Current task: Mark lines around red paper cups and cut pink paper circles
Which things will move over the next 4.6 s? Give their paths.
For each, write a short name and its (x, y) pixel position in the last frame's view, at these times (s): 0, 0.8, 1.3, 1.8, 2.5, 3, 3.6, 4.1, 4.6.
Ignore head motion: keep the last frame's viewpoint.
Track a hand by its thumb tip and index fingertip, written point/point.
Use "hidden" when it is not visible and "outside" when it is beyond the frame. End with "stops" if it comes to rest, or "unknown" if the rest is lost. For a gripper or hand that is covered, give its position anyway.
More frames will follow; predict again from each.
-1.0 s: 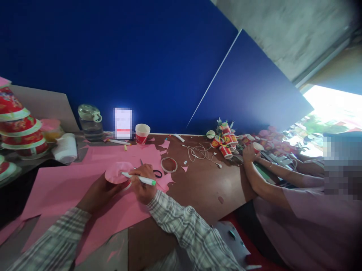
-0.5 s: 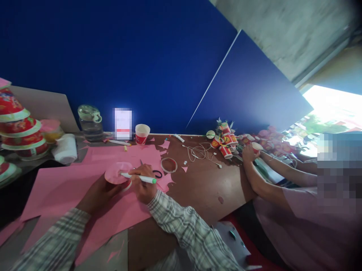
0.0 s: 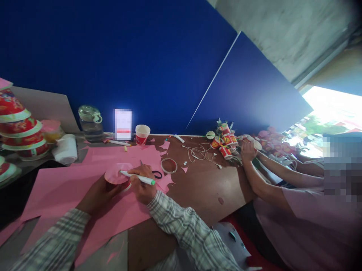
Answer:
white marker with green end: (139, 177) (141, 174) (146, 172) (143, 170) (153, 166) (147, 164) (144, 167) stops
pink paper circle: (118, 173) (118, 173) (118, 173) (116, 171) (136, 161) (131, 163) (131, 167) stops
right hand: (133, 175)/(127, 175) (137, 171)/(132, 169) (139, 171)/(137, 161) (135, 173)/(138, 158) (148, 164)/(148, 156) (141, 164)/(141, 156) (138, 166)/(139, 157) (137, 169)/(137, 158) (136, 171)/(139, 159)

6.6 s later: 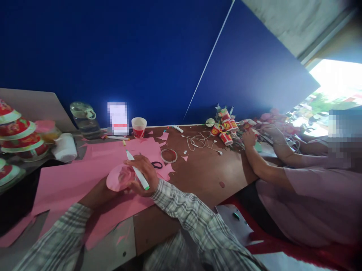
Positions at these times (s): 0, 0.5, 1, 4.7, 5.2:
white marker with green end: (137, 172) (127, 175) (131, 171) (141, 163) (143, 162)
right hand: (127, 180)/(127, 163) (119, 183)/(115, 168) (121, 180)/(120, 162) (135, 165)/(136, 154) (136, 163)/(137, 152)

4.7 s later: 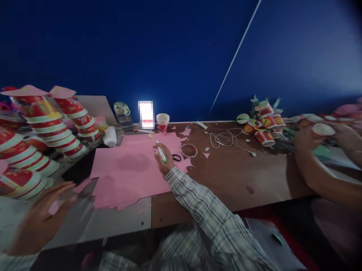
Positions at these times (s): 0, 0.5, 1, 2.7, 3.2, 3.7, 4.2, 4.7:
red paper cup: (162, 122) (162, 122) (162, 122) (163, 118) (164, 108) (134, 142) (147, 156) (149, 160)
right hand: (156, 153)/(157, 144) (157, 151)/(158, 143) (154, 162)/(152, 150) (162, 156)/(158, 147) (160, 158)/(159, 148) (161, 158)/(157, 148) (161, 159)/(157, 150) (163, 156)/(159, 149)

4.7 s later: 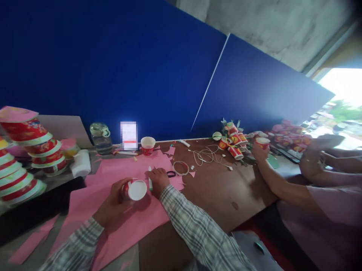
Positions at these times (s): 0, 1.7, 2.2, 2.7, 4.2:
white marker with green end: (150, 180) (150, 183) (148, 186) (147, 196) (142, 201)
red paper cup: (135, 190) (133, 188) (129, 188) (131, 187) (128, 183)
left hand: (133, 203)/(131, 179) (134, 199)/(130, 182) (127, 193)/(126, 178) (131, 196)/(129, 179) (130, 195)/(126, 173)
right hand: (149, 181)/(145, 173) (144, 187)/(144, 172) (142, 190)/(141, 175) (140, 200)/(138, 184) (135, 205)/(132, 190)

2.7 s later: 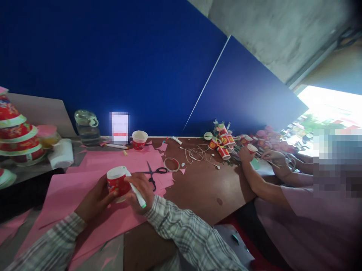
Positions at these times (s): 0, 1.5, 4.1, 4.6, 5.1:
white marker with green end: (136, 191) (130, 197) stops
red paper cup: (118, 182) (116, 178) stops
left hand: (117, 192)/(116, 174) (117, 190)/(114, 167) (116, 186)/(113, 170) stops
right hand: (128, 195)/(127, 179) (122, 200)/(120, 185) (122, 196)/(120, 182) stops

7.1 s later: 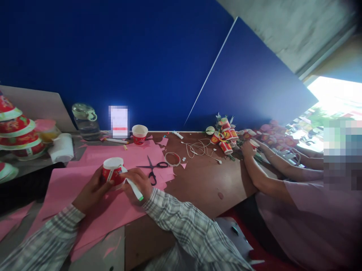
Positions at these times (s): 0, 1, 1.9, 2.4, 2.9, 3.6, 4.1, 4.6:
white marker with green end: (133, 185) (134, 183) (129, 191) (132, 187) (130, 189) (131, 186) (133, 180) (129, 185)
right hand: (124, 185)/(121, 175) (126, 183)/(122, 174) (120, 191)/(115, 182) (124, 185)/(120, 177) (121, 189)/(116, 179) (123, 186)/(120, 178) (126, 183)/(126, 167) (120, 190)/(120, 173)

